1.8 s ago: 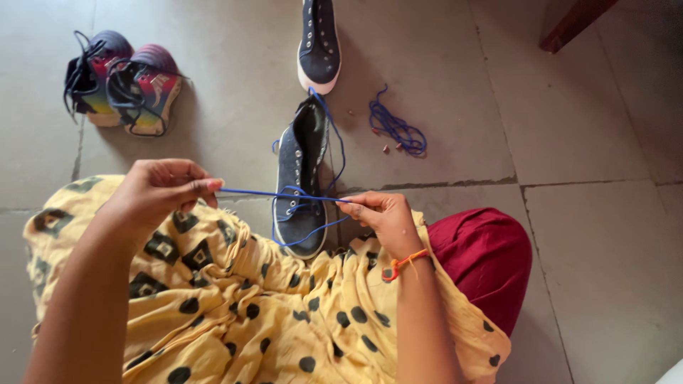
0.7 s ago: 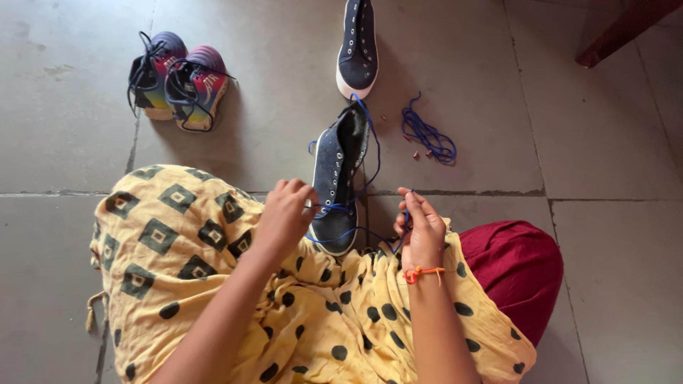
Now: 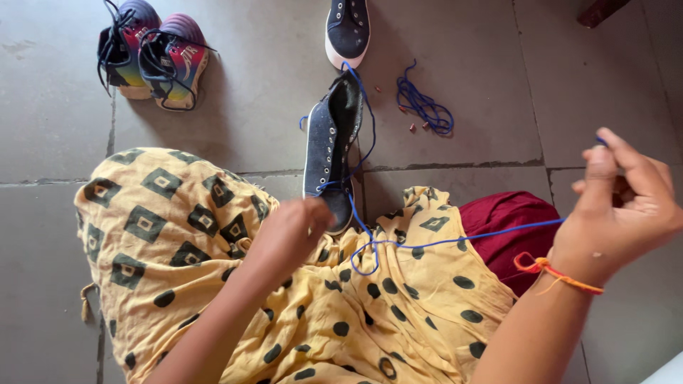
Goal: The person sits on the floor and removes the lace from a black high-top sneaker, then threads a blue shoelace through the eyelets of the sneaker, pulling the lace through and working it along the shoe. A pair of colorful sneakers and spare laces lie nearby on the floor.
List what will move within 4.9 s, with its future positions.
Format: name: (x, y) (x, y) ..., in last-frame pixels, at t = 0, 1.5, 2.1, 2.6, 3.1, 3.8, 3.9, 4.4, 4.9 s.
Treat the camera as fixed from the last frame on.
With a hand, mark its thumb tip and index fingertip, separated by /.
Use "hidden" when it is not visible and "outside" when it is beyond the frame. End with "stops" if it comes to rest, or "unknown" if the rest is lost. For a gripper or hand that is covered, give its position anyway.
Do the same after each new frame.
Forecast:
blue shoelace: (363, 226) (366, 186) (348, 196) (339, 194) (347, 190) (330, 178) (326, 176) (331, 187) (328, 184)
left hand: (329, 220)/(324, 223) (323, 176)/(320, 182) (324, 191)/(327, 188) (327, 180)/(322, 179) (326, 180)/(320, 181) (225, 125)/(215, 112) (277, 149)/(273, 132) (292, 145)/(299, 157) (187, 113)/(192, 102)
right hand: (589, 147)/(590, 133) (338, 189)/(343, 185) (336, 190)/(338, 182) (337, 190)/(338, 183) (335, 186)/(337, 180) (334, 188)/(337, 182) (335, 188)/(339, 183) (356, 175)/(355, 175) (398, 182)/(391, 183)

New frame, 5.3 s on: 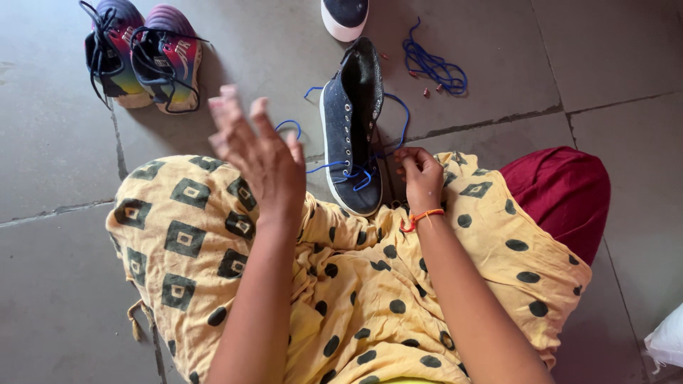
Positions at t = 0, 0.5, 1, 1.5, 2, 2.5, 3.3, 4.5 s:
left hand: (292, 138)/(269, 112) (335, 145)/(329, 156) (331, 150)/(322, 139) (336, 160)/(324, 163) (320, 157)/(312, 165) (345, 169)/(330, 164) (332, 163)/(323, 167) (340, 171)/(338, 155)
right hand: (405, 154)/(398, 154) (396, 159)/(394, 147) (399, 152)/(393, 140) (393, 155)/(384, 148) (382, 153)/(379, 153) (371, 166)/(370, 151) (371, 160)/(370, 154) (358, 174)/(355, 169)

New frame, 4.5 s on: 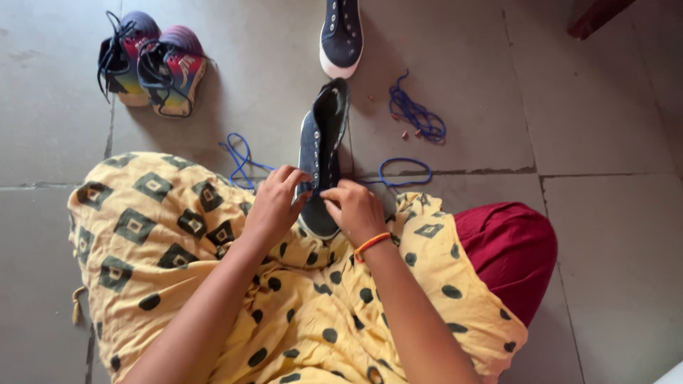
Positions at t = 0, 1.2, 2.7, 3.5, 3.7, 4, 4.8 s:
dark high-top sneaker with white sole: (322, 158) (318, 174) (316, 192) (318, 152) (317, 152) (319, 154) (322, 158)
left hand: (309, 195)/(309, 179) (309, 181)/(306, 174) (302, 182)/(303, 178) (307, 186)/(300, 184) (301, 171)/(300, 179) (272, 139)/(278, 152) (137, 117)/(159, 119)
right hand: (327, 200)/(325, 195) (342, 199)/(325, 187) (329, 198)/(319, 185) (329, 199)/(325, 190) (331, 200)/(330, 192) (337, 203)/(337, 194) (372, 175)/(370, 183)

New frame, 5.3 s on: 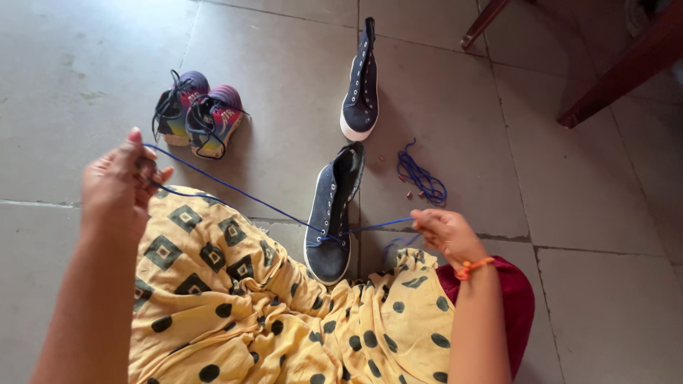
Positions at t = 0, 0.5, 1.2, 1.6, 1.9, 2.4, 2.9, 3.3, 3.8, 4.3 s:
blue shoelace: (329, 236) (329, 237) (336, 233) (323, 235) (257, 230) (285, 254) (327, 243) (320, 241) (322, 247) (327, 246)
left hand: (134, 135)/(144, 156) (174, 96)/(198, 110) (348, 220)/(345, 216) (240, 185)/(249, 194) (87, 139)/(118, 140) (65, 165)/(72, 145) (307, 229)/(321, 223) (304, 251)/(303, 231) (323, 252)/(319, 242) (318, 240)/(316, 241)
right hand: (420, 214)/(418, 223) (488, 192)/(508, 177) (345, 233)/(339, 215) (337, 253)/(330, 251) (355, 248)/(353, 239) (380, 250)/(383, 242) (333, 254)/(328, 221) (337, 244)/(328, 237) (330, 248)/(327, 242) (368, 234)/(366, 230)

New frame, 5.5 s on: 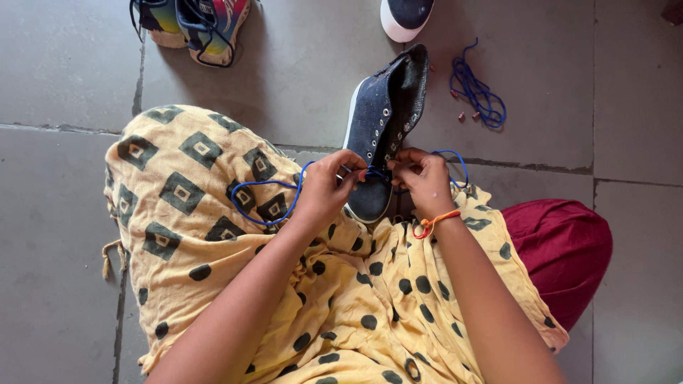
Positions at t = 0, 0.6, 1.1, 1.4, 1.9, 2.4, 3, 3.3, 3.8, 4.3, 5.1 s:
blue shoelace: (370, 172) (371, 172) (371, 172) (372, 172) (308, 187) (305, 189) (308, 190) (307, 190) (305, 191) (306, 192) (392, 158)
left hand: (359, 174)/(363, 167) (358, 176)/(362, 167) (359, 177)/(363, 167) (359, 177)/(362, 169) (376, 164)/(375, 160) (377, 170)/(377, 163) (378, 169)/(380, 161) (375, 167)/(382, 161) (373, 169)/(382, 160) (381, 170)/(383, 162) (403, 139)/(400, 134)
right hand: (391, 165)/(390, 162) (389, 165)/(390, 162) (389, 164)/(392, 160) (389, 164)/(392, 160) (389, 165)/(392, 160) (395, 169)/(392, 160) (398, 171)/(394, 161) (399, 172)/(394, 162) (399, 173)/(395, 163) (396, 172)/(394, 166) (423, 157)/(420, 145)

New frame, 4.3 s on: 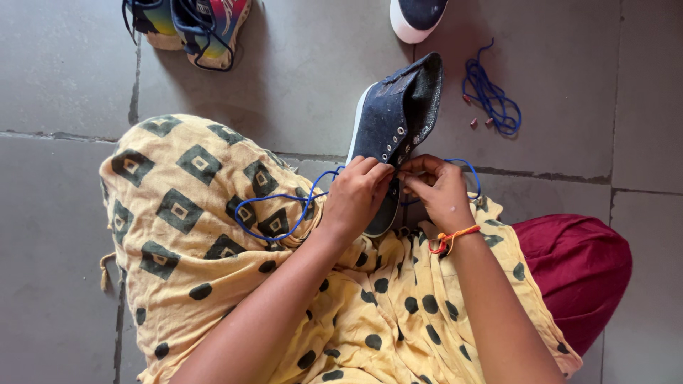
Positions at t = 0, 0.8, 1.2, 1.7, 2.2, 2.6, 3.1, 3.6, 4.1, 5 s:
dark high-top sneaker with white sole: (391, 141) (382, 143) (382, 143) (382, 143) (382, 143) (382, 143) (375, 179) (385, 150) (385, 155) (392, 114)
blue shoelace: (309, 198) (400, 167) (451, 171) (395, 157) (393, 165) (422, 173) (433, 181) (445, 187) (439, 189) (435, 153)
left hand: (388, 178)/(389, 170) (411, 149)/(408, 143) (529, 130)/(533, 123) (374, 147)/(365, 114) (399, 158)/(413, 153) (444, 170)/(470, 163) (426, 141)/(469, 126) (369, 71)/(369, 68) (352, 114)/(339, 91) (381, 193)/(333, 125)
right hand: (403, 178)/(401, 171) (432, 166)/(429, 153) (397, 178)/(394, 170) (412, 166)/(406, 157) (409, 166)/(411, 151) (396, 161)/(402, 143) (386, 170)/(388, 160) (389, 175)/(391, 169) (393, 175)/(392, 169) (430, 157)/(417, 162)

